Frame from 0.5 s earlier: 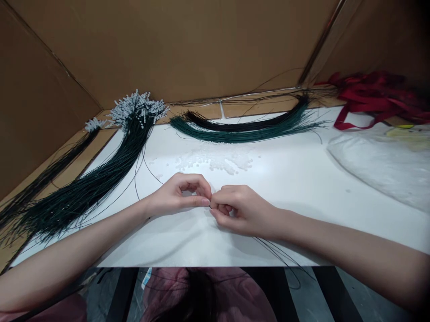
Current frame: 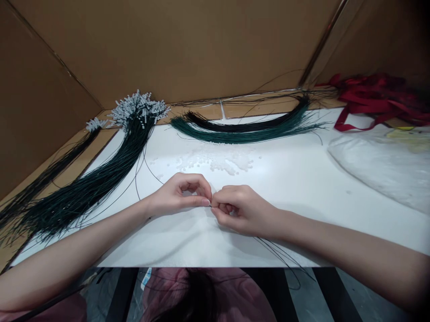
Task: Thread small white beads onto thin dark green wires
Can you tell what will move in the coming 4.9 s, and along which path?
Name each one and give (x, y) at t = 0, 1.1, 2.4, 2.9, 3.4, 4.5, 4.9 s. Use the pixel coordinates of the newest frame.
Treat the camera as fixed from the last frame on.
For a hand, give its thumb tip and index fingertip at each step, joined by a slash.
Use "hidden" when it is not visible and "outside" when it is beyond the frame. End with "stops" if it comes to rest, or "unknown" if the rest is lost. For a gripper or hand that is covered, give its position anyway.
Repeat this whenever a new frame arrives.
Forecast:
pair of thin dark green wires: (265, 242) (264, 242) (264, 243) (251, 228) (237, 203) (237, 194) (238, 197)
left hand: (211, 204)/(210, 200) (211, 204)/(209, 200) (210, 202)/(207, 196) (207, 187)/(204, 183) (196, 169)/(195, 169) (171, 160)/(168, 160) (171, 159)/(167, 159)
right hand: (218, 211)/(225, 218) (218, 212)/(227, 220) (219, 212)/(224, 220) (210, 192)/(213, 200) (206, 173)/(206, 181) (208, 160)/(210, 169) (208, 160)/(210, 168)

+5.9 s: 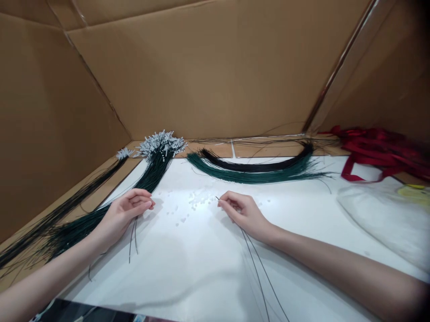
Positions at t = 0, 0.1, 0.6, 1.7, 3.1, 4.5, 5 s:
pair of thin dark green wires: (248, 242) (249, 243) (256, 252) (251, 238) (248, 234) (248, 238) (249, 239)
left hand: (152, 204)/(150, 197) (154, 205)/(151, 198) (207, 210)/(205, 206) (213, 212)/(215, 210) (214, 210)/(215, 208) (217, 215)/(218, 211) (217, 215)/(218, 209)
right hand: (221, 202)/(221, 210) (221, 202)/(221, 210) (223, 203)/(223, 211) (225, 212)/(227, 221) (223, 213)/(228, 223) (226, 219)/(235, 227) (227, 221)/(234, 227)

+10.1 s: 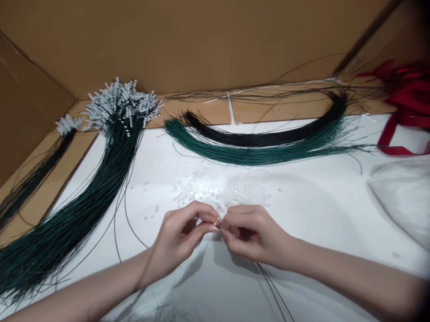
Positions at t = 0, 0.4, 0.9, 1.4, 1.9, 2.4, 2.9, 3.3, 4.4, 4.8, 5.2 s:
left hand: (214, 226)/(217, 220) (215, 226)/(217, 220) (215, 227)/(217, 219) (214, 228)/(217, 222) (215, 228)/(218, 222) (217, 229)/(221, 225) (216, 231)/(218, 221) (217, 235)/(222, 222) (212, 229)/(219, 222) (213, 229)/(217, 222) (208, 221)/(210, 215)
right hand: (229, 235)/(242, 242) (230, 236)/(241, 243) (230, 235)/(240, 245) (230, 235)/(244, 242) (230, 234)/(244, 241) (230, 234)/(244, 242) (231, 237)/(245, 240) (229, 234)/(243, 240) (231, 227)/(228, 235) (223, 233)/(238, 243) (225, 232)/(240, 242)

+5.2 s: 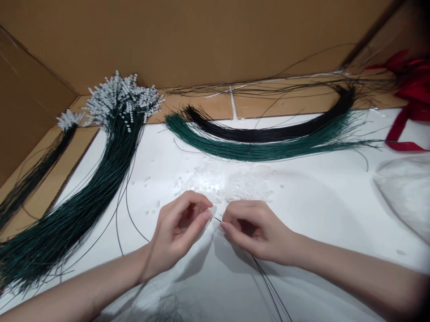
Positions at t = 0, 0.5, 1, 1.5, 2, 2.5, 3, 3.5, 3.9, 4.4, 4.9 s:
pair of thin dark green wires: (257, 263) (262, 273) (260, 271) (257, 266) (252, 259) (249, 250) (252, 256) (256, 265) stops
small white bead: hidden hidden hidden hidden hidden (214, 219) (214, 224) stops
left hand: (209, 216)/(211, 210) (213, 210)/(222, 202) (211, 210)/(217, 212) (208, 216)/(212, 224) (213, 222)/(212, 221) (215, 219)/(214, 216) (216, 224)/(216, 219) stops
right hand: (226, 227)/(241, 237) (231, 233)/(240, 241) (228, 233)/(235, 241) (228, 233)/(233, 238) (227, 230)/(233, 237) (229, 227)/(237, 236) (229, 229)/(234, 240) stops

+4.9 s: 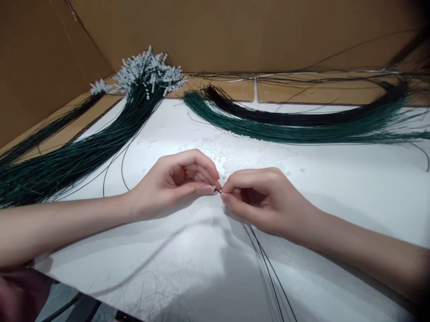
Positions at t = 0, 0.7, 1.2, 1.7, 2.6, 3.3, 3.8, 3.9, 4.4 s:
left hand: (215, 189)/(218, 180) (216, 190)/(217, 185) (216, 192)/(217, 184) (216, 192)/(217, 183) (215, 192)/(216, 183) (216, 192)/(217, 189) (216, 197)/(220, 189) (216, 197)/(220, 189) (217, 195)/(217, 182)

